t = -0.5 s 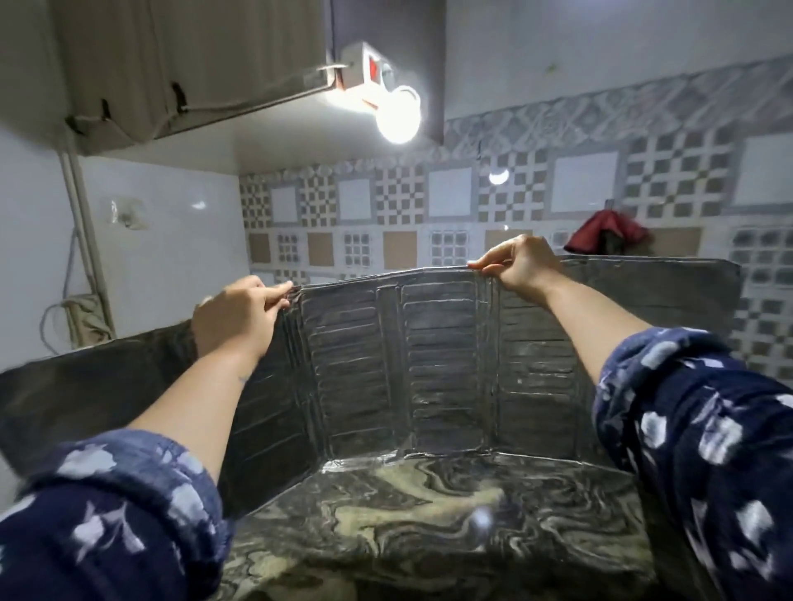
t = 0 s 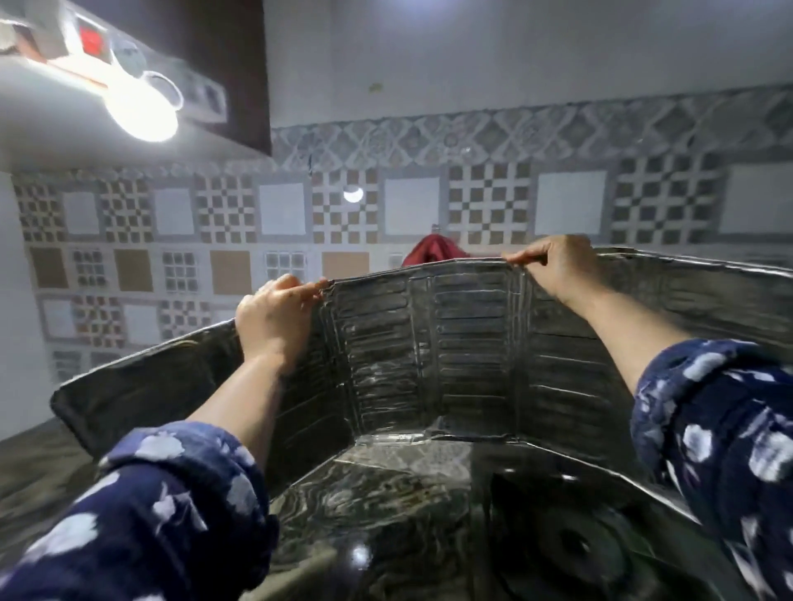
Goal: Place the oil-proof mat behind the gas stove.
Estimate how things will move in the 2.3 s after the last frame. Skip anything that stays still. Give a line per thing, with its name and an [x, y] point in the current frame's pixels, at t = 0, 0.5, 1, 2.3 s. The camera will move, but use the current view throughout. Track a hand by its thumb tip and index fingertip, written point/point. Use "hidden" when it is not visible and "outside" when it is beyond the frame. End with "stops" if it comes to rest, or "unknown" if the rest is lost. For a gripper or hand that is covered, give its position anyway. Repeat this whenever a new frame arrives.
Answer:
folding silver foil oil-proof mat: [452, 353] [557, 350] [555, 404] [542, 403]
left hand: [320, 292]/[317, 289] [452, 310]/[454, 297] [461, 358]/[464, 346] [495, 362]/[495, 358]
right hand: [520, 263]/[512, 253] [611, 286]/[599, 274] [597, 362]/[588, 354] [587, 364]/[562, 353]

